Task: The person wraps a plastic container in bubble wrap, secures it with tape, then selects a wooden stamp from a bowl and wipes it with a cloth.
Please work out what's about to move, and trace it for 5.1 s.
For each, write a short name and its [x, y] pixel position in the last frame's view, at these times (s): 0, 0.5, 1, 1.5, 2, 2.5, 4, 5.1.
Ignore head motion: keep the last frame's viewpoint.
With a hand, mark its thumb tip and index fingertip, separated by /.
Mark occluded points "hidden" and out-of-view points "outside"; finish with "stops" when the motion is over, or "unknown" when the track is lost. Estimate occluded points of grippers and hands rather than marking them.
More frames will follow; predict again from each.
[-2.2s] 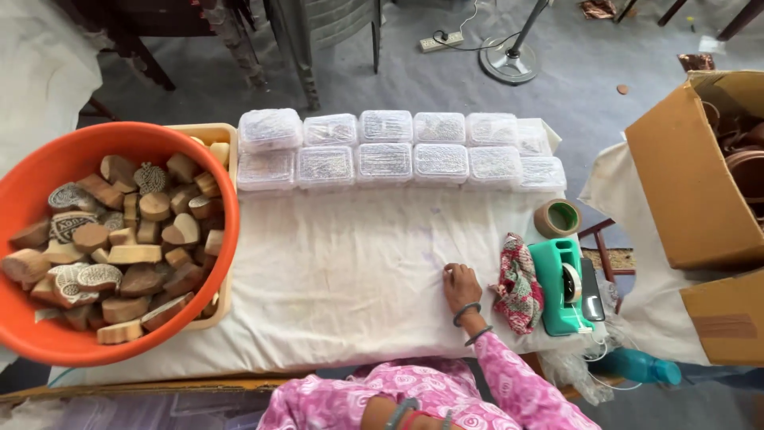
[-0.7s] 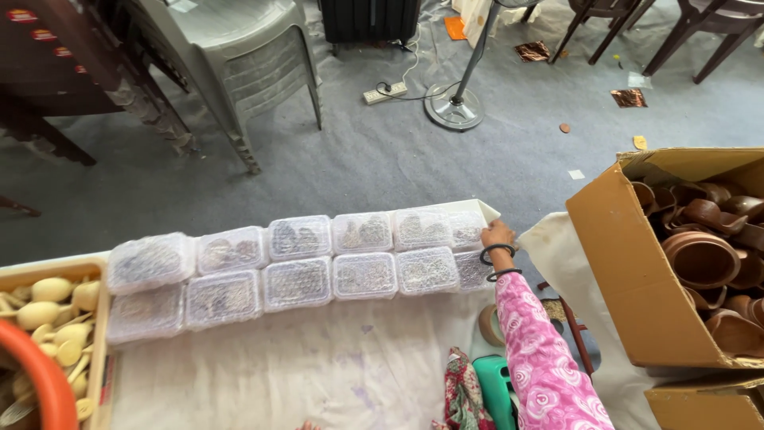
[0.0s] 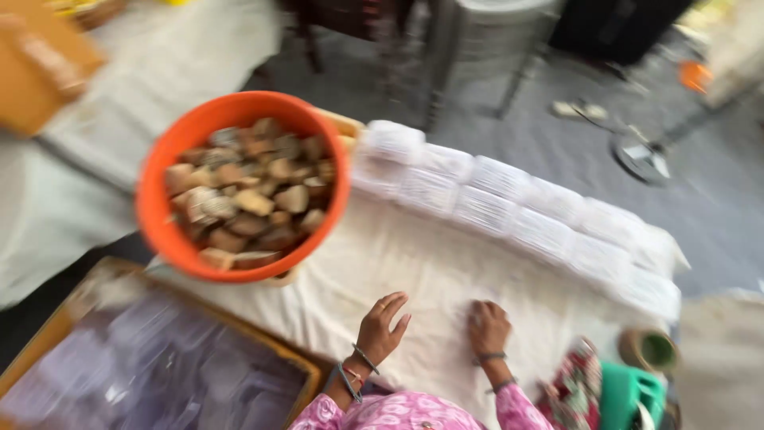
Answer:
square carved wooden stamp: hidden hidden hidden hidden [225, 147] [434, 289] [453, 306] [447, 320]
red patterned cloth: [573, 388] [573, 388] [573, 388] [573, 388] [573, 388] [573, 388] [452, 336] [458, 355]
left hand: [406, 317]/[403, 298] [212, 212]/[202, 193] [241, 203]/[236, 196] [253, 152]/[236, 163] [219, 162]/[221, 167] [423, 302]/[426, 289] [442, 322]/[436, 288] [453, 331]/[434, 285]
right hand: [472, 314]/[476, 303] [458, 317]/[463, 306] [458, 321]/[462, 310] [455, 318]/[461, 309] [456, 321]/[462, 311] [465, 331]/[471, 316] [445, 326]/[447, 316] [459, 346]/[462, 327]

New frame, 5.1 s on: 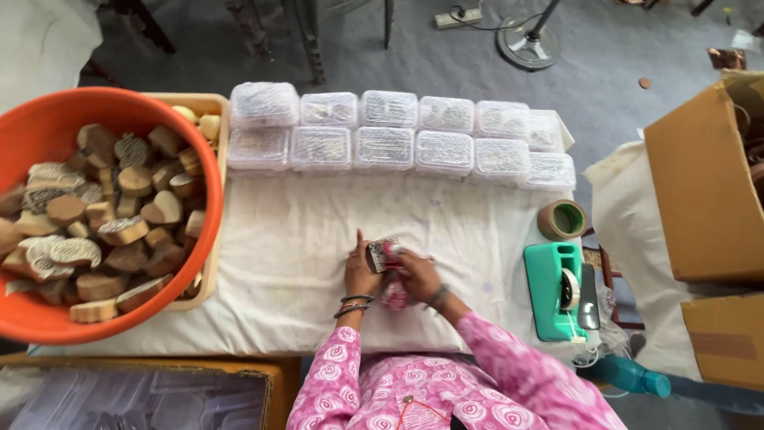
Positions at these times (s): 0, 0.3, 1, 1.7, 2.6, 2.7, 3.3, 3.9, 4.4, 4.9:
square carved wooden stamp: [380, 254] [387, 251] [412, 249] [405, 260] [405, 250] [408, 250] [400, 251] [407, 258] [397, 250] [396, 257]
red patterned cloth: [395, 282] [416, 296] [434, 247] [427, 248] [430, 276] [435, 267] [450, 254] [426, 288] [445, 267] [418, 267]
left hand: [389, 263]/[355, 227] [394, 267]/[368, 228] [419, 266]/[409, 249] [420, 272]/[387, 230] [392, 252]/[402, 250] [399, 255]/[408, 255] [390, 254]/[390, 240] [398, 256]/[393, 244] [398, 259]/[383, 242] [397, 266]/[384, 244]
right hand: [398, 273]/[395, 255] [421, 303]/[423, 266] [419, 235]/[416, 227] [432, 246]/[434, 233] [429, 243]/[427, 236] [433, 234]/[429, 227] [457, 230]/[458, 221] [420, 269]/[426, 249] [435, 261]/[441, 250] [414, 262]/[412, 243]

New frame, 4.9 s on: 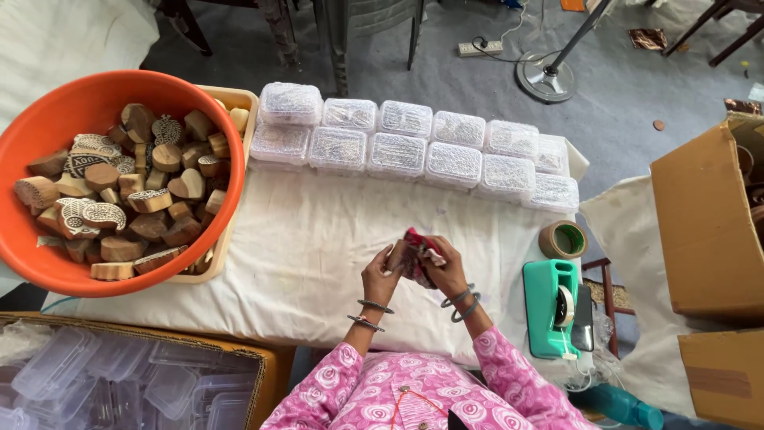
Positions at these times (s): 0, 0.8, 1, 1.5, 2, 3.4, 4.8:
square carved wooden stamp: [402, 257] [396, 255] [403, 249] [406, 262] [401, 256] [406, 249] [415, 240]
red patterned cloth: [423, 257] [407, 249] [434, 259] [426, 265] [414, 245] [439, 264] [425, 280]
left hand: [402, 266]/[392, 243] [398, 256]/[395, 239] [393, 254]/[383, 239] [393, 245]/[408, 239] [391, 243]/[402, 228] [385, 235]/[401, 228] [408, 247]/[398, 234]
right hand: [419, 260]/[419, 242] [420, 267]/[410, 248] [434, 266]/[428, 251] [422, 256]/[423, 242] [415, 263]/[412, 239] [441, 259]/[446, 249] [431, 263]/[435, 254]

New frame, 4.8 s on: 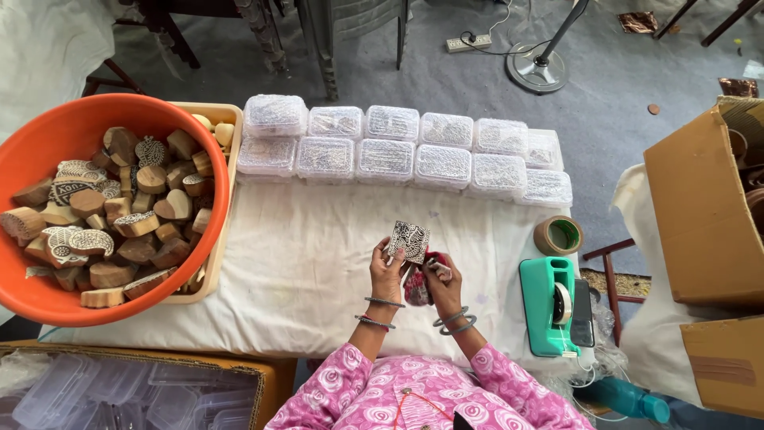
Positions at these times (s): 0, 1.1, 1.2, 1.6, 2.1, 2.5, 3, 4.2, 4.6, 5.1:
square carved wooden stamp: [408, 242] [409, 258] [410, 254] [404, 247] [409, 253] [404, 260] [402, 257] [401, 246] [410, 258] [409, 257]
red patterned cloth: [420, 282] [421, 287] [421, 284] [417, 296] [400, 273] [435, 257] [433, 265] [447, 264] [425, 281] [447, 262]
left hand: [401, 250]/[391, 238] [399, 246]/[394, 235] [395, 245]/[398, 236] [404, 255]/[399, 244] [402, 270]/[397, 249] [398, 260]/[398, 252] [394, 255]/[396, 248] [387, 247]/[390, 238] [393, 245]/[399, 233] [399, 266]/[397, 251]
right hand: [425, 265]/[429, 255] [417, 271]/[416, 270] [419, 269]/[419, 266] [415, 277]/[415, 276] [406, 293]/[396, 270] [441, 257]/[437, 238] [436, 265]/[435, 246] [452, 265]/[455, 253] [428, 260]/[426, 255] [442, 255]/[444, 243]

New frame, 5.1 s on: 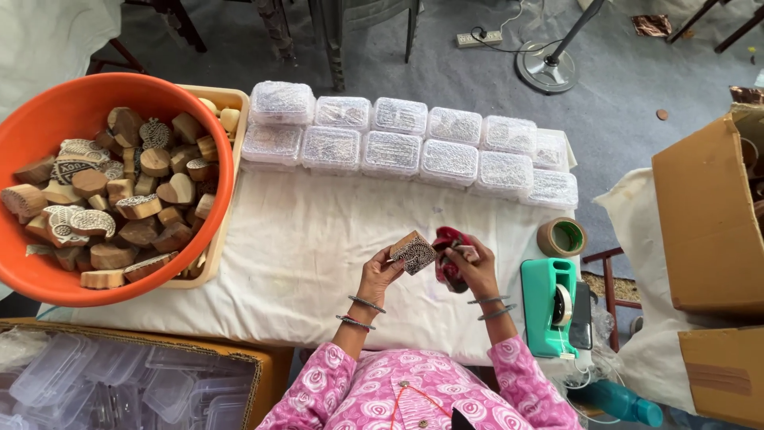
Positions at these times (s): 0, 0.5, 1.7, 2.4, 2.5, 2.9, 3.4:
square carved wooden stamp: [413, 252] [403, 251] [411, 247] [408, 249] [413, 248] [397, 239] [417, 256]
red patterned cloth: [451, 259] [452, 253] [433, 262] [430, 273] [433, 269] [430, 289] [447, 296]
left hand: [403, 260]/[401, 245] [398, 261]/[389, 243] [427, 263]/[393, 236] [422, 262]/[399, 244] [399, 249]/[404, 244] [389, 248]/[383, 232] [408, 266]/[406, 238]
right hand: [446, 252]/[449, 240] [454, 257]/[447, 233] [439, 250]/[430, 242] [435, 258]/[432, 252] [438, 255]/[438, 248] [427, 283]/[427, 269] [421, 266]/[420, 241]

